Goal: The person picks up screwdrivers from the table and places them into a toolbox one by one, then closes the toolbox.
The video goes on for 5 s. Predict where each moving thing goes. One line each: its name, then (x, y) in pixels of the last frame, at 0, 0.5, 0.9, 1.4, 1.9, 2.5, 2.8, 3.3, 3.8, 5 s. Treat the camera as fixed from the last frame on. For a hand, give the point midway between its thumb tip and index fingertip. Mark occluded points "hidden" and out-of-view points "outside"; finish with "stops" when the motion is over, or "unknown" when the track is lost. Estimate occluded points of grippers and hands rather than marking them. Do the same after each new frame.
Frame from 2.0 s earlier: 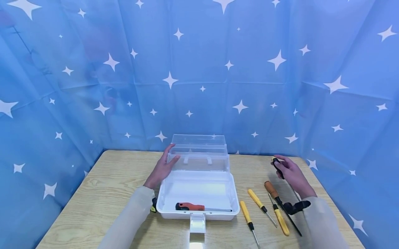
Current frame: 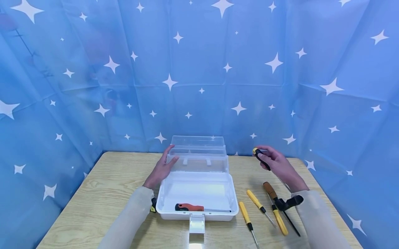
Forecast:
black and yellow screwdriver: (264, 161) (259, 161) (251, 161) (241, 159) (230, 160) (222, 162) (217, 164) (211, 167) (204, 170) (190, 182)
right hand: (262, 151) (257, 151) (250, 153) (240, 154) (230, 155) (220, 160) (216, 163) (209, 166) (201, 170) (186, 183)

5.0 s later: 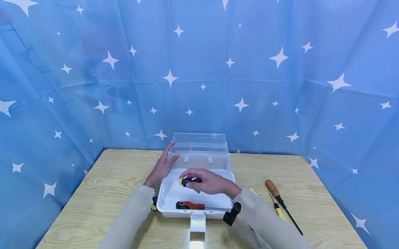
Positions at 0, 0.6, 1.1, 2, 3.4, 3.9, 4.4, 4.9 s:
black and yellow screwdriver: (191, 181) (188, 186) (186, 190) (186, 194) (186, 200) (186, 201) (184, 204) (184, 205)
right hand: (187, 183) (185, 187) (184, 192) (183, 196) (184, 202) (184, 203) stops

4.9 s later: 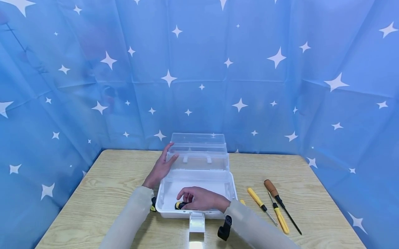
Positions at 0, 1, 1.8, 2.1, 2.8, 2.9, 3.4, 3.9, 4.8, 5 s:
right hand: (185, 205) (185, 202) (185, 202) (185, 202) (188, 202) (189, 201) (194, 196) (205, 186) (230, 173) (237, 169)

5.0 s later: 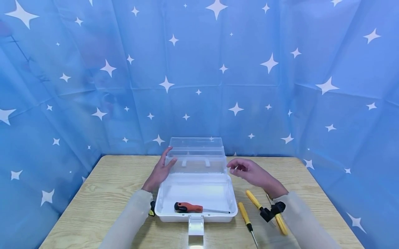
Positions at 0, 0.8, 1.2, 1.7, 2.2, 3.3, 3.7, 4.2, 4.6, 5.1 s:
right hand: (234, 170) (256, 166) (263, 167) (268, 171) (271, 174) (268, 181) (269, 183) (269, 183) (269, 182) (271, 178)

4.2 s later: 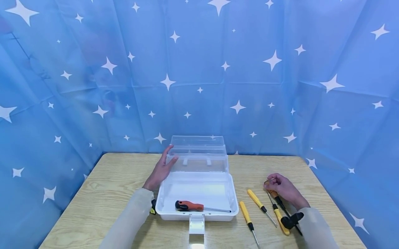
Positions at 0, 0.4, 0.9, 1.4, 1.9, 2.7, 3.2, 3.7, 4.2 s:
brown wooden-handled screwdriver: (275, 196) (275, 194) (277, 192) (275, 189) (275, 188) (275, 187) (274, 183) (270, 178) (267, 175)
right hand: (271, 182) (271, 181) (273, 177) (272, 175) (273, 174) (272, 174) (271, 168) (267, 163) (264, 160)

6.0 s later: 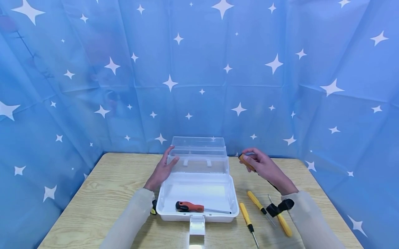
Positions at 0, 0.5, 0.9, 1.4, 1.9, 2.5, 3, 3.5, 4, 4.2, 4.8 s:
brown wooden-handled screwdriver: (253, 169) (248, 169) (242, 169) (234, 170) (225, 171) (214, 173) (205, 177) (195, 180) (188, 184) (186, 185) (180, 190)
right hand: (248, 155) (243, 156) (237, 158) (229, 161) (221, 163) (211, 166) (201, 170) (192, 175) (186, 179) (184, 182) (179, 188)

